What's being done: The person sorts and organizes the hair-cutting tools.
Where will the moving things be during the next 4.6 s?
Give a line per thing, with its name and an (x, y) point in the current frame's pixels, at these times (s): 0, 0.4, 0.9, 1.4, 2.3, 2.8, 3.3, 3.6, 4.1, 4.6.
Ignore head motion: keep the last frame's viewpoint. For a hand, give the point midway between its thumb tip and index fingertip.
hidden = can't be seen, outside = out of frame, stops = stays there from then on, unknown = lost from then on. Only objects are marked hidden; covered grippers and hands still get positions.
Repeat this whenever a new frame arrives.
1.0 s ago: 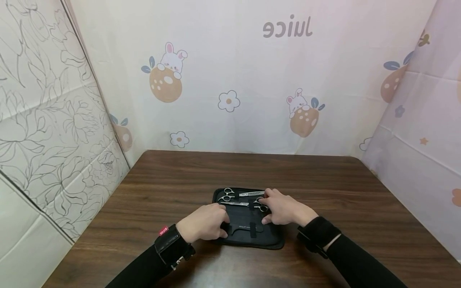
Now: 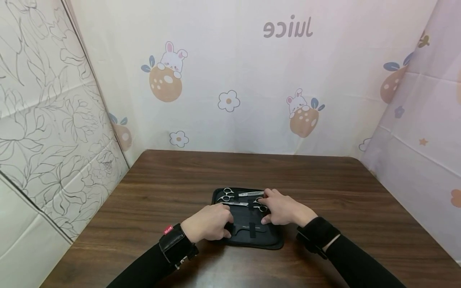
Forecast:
black comb: (236, 231) (238, 231) (239, 231) (240, 232) (240, 231) (241, 231) (243, 232) stops

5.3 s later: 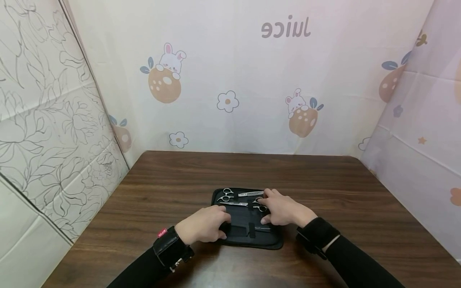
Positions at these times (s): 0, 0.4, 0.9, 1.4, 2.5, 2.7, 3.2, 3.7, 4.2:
left hand: (234, 234) (236, 234) (236, 234) (235, 232) (235, 233) (235, 233) (236, 233) (236, 230) (234, 224)

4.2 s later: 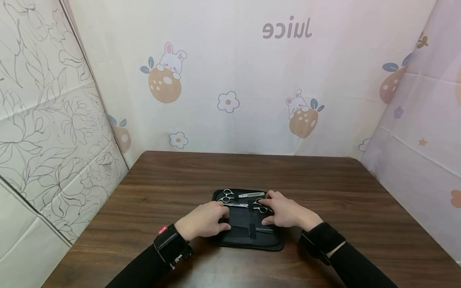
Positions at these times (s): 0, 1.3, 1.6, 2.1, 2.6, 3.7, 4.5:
left hand: (235, 226) (226, 195) (226, 195) (225, 194) (226, 194) (227, 194) (227, 188)
right hand: (267, 213) (275, 198) (276, 197) (277, 198) (278, 198) (276, 196) (274, 190)

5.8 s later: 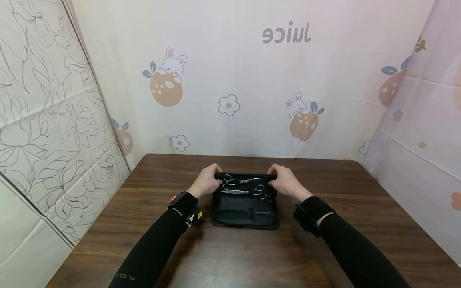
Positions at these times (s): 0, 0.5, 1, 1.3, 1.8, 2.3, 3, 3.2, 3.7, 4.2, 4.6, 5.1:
left hand: (228, 178) (228, 177) (227, 177) (227, 179) (232, 188) (237, 197) (240, 199) (240, 199) (241, 202) (247, 202) stops
right hand: (276, 180) (276, 178) (277, 178) (277, 181) (276, 188) (273, 196) (266, 199) (265, 199) (266, 202) stops

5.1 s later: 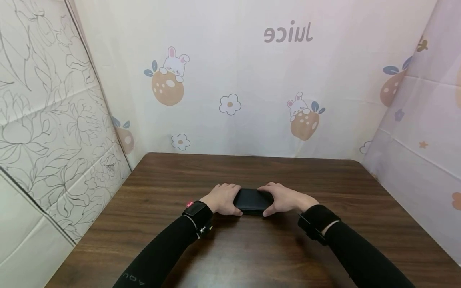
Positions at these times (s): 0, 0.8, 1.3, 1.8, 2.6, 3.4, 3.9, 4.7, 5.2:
right hand: (267, 202) (284, 194) (284, 195) (285, 196) (288, 196) (287, 196) (286, 196) (287, 199) (289, 201)

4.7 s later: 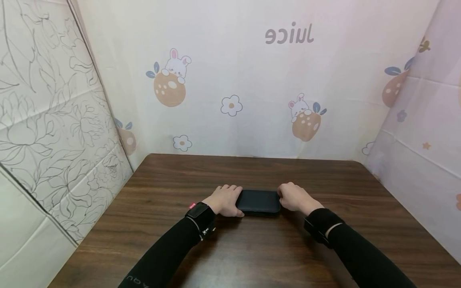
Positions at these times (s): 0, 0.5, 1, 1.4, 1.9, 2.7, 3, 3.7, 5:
right hand: (289, 200) (291, 202) (292, 204) (292, 204) (293, 207) (294, 212) stops

